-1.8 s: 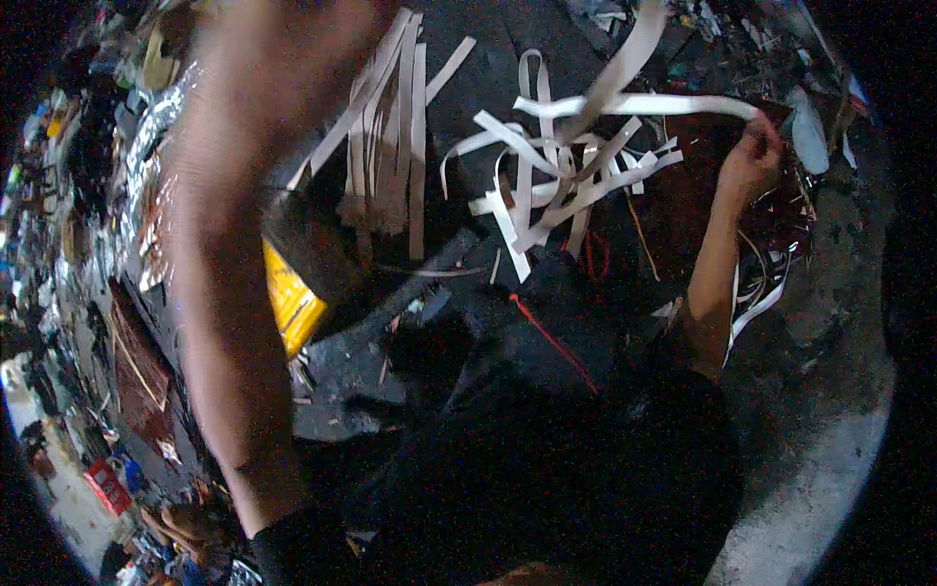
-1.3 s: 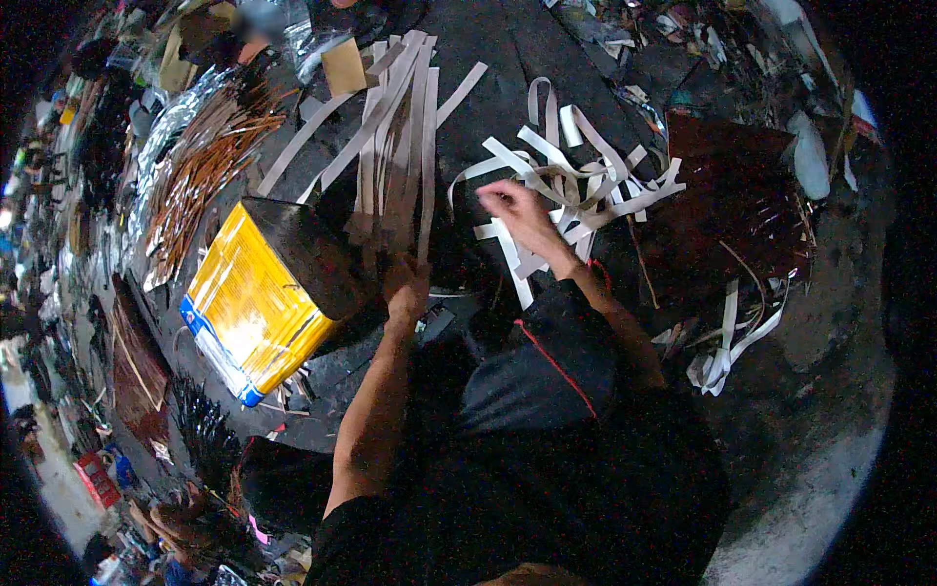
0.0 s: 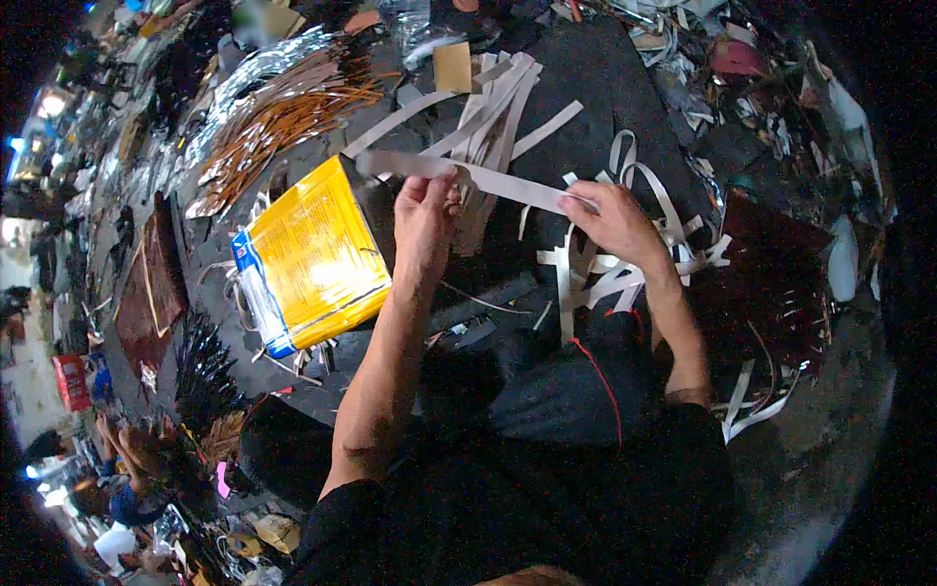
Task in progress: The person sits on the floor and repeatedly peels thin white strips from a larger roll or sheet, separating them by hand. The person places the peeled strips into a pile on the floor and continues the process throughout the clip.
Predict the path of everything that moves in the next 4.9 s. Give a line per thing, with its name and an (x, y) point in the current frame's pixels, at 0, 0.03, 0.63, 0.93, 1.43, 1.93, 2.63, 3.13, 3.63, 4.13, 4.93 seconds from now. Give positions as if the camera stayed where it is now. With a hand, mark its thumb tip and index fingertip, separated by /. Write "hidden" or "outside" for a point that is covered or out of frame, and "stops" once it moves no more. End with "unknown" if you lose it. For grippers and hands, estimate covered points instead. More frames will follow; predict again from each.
pale beige strip: (490, 182) (484, 184) (562, 180) (560, 183) (501, 218) (607, 271) hidden hidden hidden hidden hidden
pale beige strip: hidden hidden hidden hidden hidden hidden hidden (516, 149) (513, 149) (515, 152) (511, 169)
left hand: (447, 172)/(455, 176) (432, 169)/(440, 173) (482, 233)/(491, 231) (469, 222)/(475, 226) (140, 207)/(141, 206) (653, 170)/(661, 145) (469, 233)/(462, 225) (480, 228)/(488, 207) (487, 225)/(486, 210) (481, 221)/(489, 220) (465, 208)/(476, 214)
right hand: (561, 203)/(564, 201) (565, 201)/(570, 198) (492, 232)/(501, 226) (523, 230)/(528, 223) (699, 229)/(706, 232) (736, 223)/(744, 214) (521, 240)/(520, 233) (498, 215)/(499, 209) (502, 212)/(500, 211) (500, 220)/(499, 215) (520, 209)/(517, 213)

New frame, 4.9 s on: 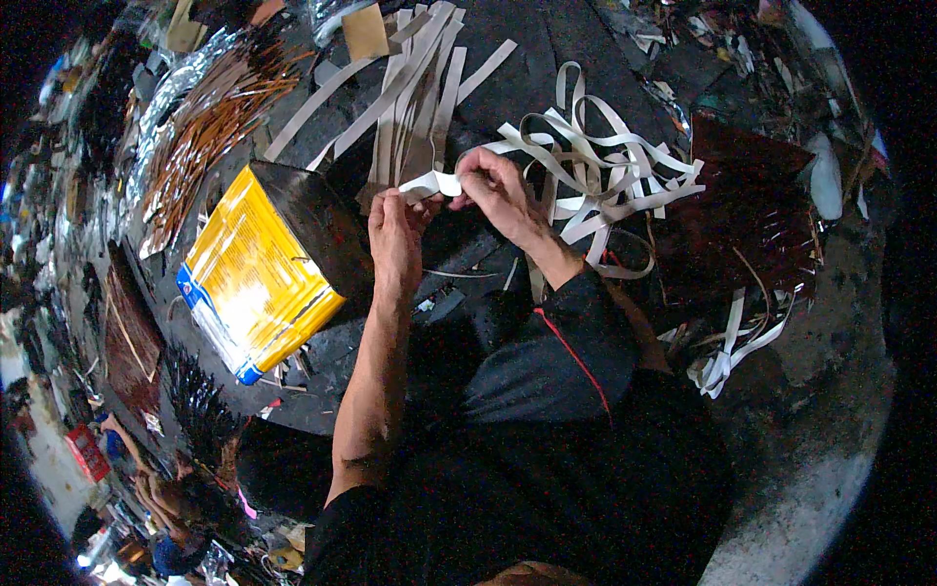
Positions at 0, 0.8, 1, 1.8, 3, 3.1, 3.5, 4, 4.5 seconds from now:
pale beige strip: (442, 132) (443, 111) (457, 113) (576, 98) hidden hidden hidden hidden hidden
pale beige strip: hidden hidden hidden hidden (421, 149) (438, 157) (481, 142) (479, 151) (485, 156)
left hand: (399, 187)/(412, 190) (124, 236)/(127, 228) (108, 233)/(107, 230) (452, 111)/(442, 86) (360, 174)/(390, 163) (374, 183)/(390, 175) (437, 208)/(447, 209) (474, 220)/(475, 216) (486, 227)/(484, 226)
right hand: (460, 174)/(458, 179) (671, 134)/(666, 137) (697, 156)/(699, 163) (692, 174)/(702, 160) (459, 140)/(459, 134) (475, 149)/(474, 142) (456, 217)/(466, 198) (485, 215)/(485, 210) (494, 217)/(494, 214)

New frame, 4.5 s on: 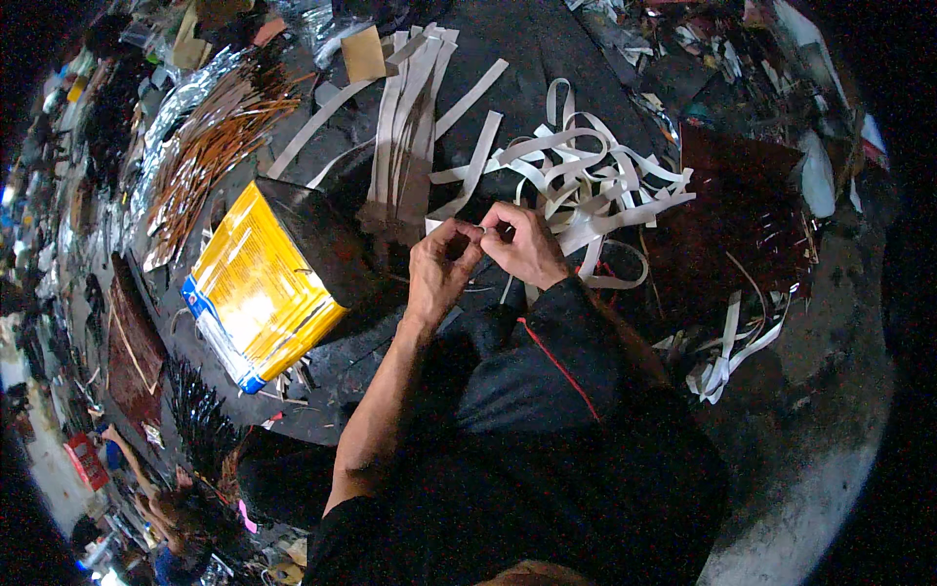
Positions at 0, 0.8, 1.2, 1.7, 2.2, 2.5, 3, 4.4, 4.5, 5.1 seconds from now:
pale beige strip: (474, 173) (424, 178) (410, 249) (260, 248) hidden hidden hidden hidden hidden hidden
white backing strip: hidden (495, 157) (551, 198) (661, 213) (578, 167) hidden hidden hidden hidden hidden
pale beige strip: hidden hidden hidden hidden hidden hidden (412, 137) (421, 223) (414, 228) (240, 356)
left hand: (477, 241)/(475, 240) (297, 231)/(291, 231) (134, 362)/(130, 371) (212, 178)/(213, 168) (425, 131)/(416, 122) (392, 207)/(374, 208) (410, 189)/(409, 187) (304, 311)/(292, 303) (234, 350)/(223, 351) (188, 379)/(177, 376)
right hand: (484, 231)/(485, 228) (544, 148)/(540, 149) (649, 166)/(657, 172) (695, 169)/(691, 161) (576, 202)/(564, 194) (538, 233)/(520, 237) (466, 184)/(453, 196) (546, 155)/(555, 150) (587, 151)/(596, 149) (586, 140)/(587, 113)

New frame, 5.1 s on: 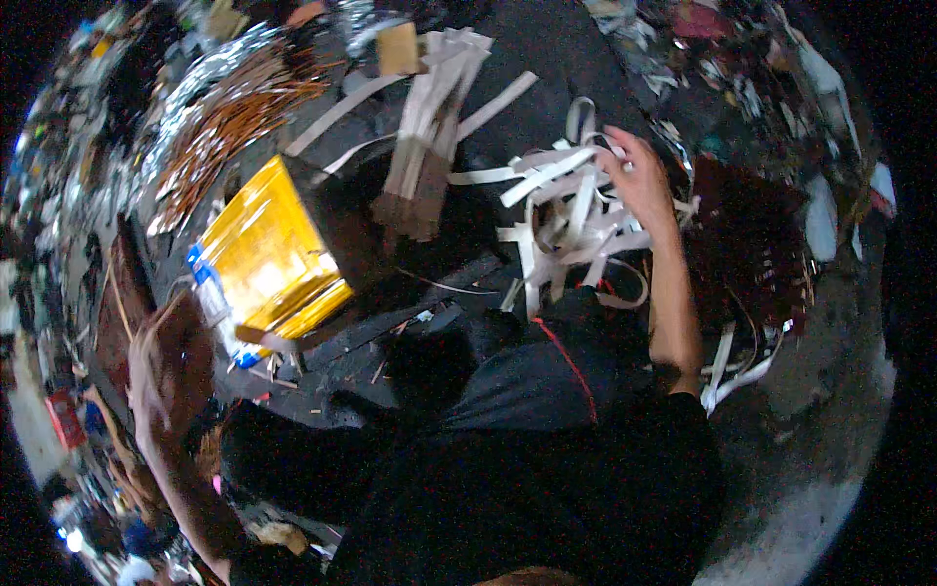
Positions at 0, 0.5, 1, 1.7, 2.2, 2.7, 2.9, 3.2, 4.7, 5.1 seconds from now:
pale beige strip: (242, 325) (231, 270) (240, 283) (274, 262) (274, 264) (276, 263) (269, 264) (266, 269) stops
left hand: (184, 341)/(174, 337) (155, 314)/(160, 317) (211, 308)/(215, 308) (216, 306)/(223, 306) (217, 307)/(227, 309) (218, 308)/(226, 311) (216, 309)/(223, 308) (223, 319)/(229, 310) (206, 318)/(217, 312) (225, 308)/(234, 309)
right hand: (606, 162)/(609, 136) (329, 228)/(341, 226) (245, 262)/(243, 251) (221, 301)/(211, 299) (229, 307)/(218, 306) (226, 315)/(219, 307) stops

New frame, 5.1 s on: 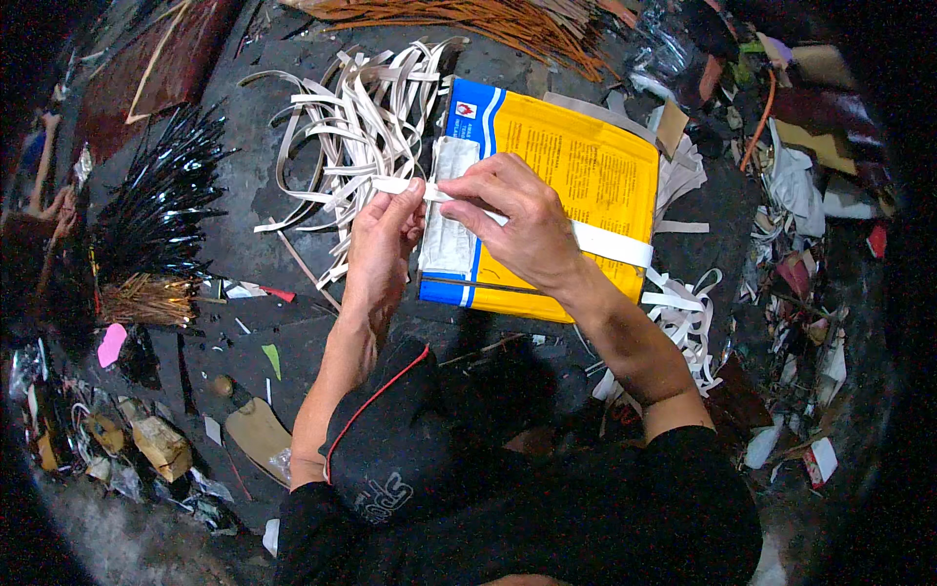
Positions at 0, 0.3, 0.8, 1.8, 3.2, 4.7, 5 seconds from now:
pale beige strip: (583, 237) (579, 236) (577, 232) (408, 196) (372, 187) stops
left hand: (415, 185)/(421, 195) (400, 185)/(405, 195) (381, 176)/(405, 183) (335, 189)/(350, 199) (422, 190)/(424, 197) stops
right hand: (452, 212)/(453, 190) (454, 212)/(455, 192) (453, 209)/(454, 190) (456, 218)/(459, 202) (464, 209)/(466, 192) (462, 224)/(465, 202) (475, 216)/(477, 197)

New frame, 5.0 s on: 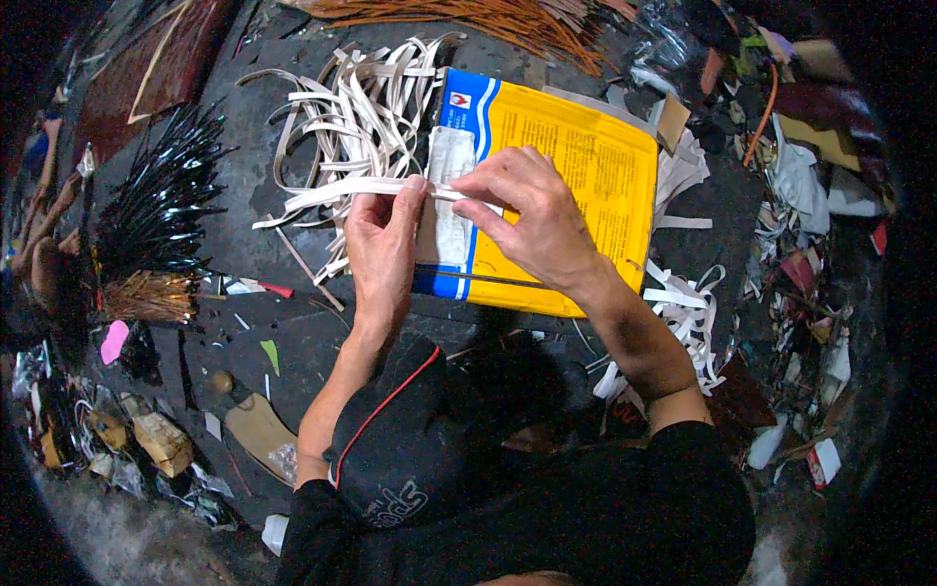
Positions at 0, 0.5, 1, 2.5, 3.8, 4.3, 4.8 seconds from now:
pale beige strip: hidden hidden hidden (710, 276) (605, 233) (595, 230) (580, 226)
left hand: (416, 180)/(419, 188) (396, 180)/(401, 188) (375, 182)/(378, 187) (543, 231)/(538, 185) (425, 186)/(420, 181) (418, 179)/(419, 186) (412, 188)/(415, 188)
right hand: (468, 209)/(469, 189) (459, 204)/(465, 193) (456, 207)/(446, 185) (710, 257)/(713, 256) (459, 192)/(457, 173) (467, 195)/(450, 177) (443, 210)/(449, 185)

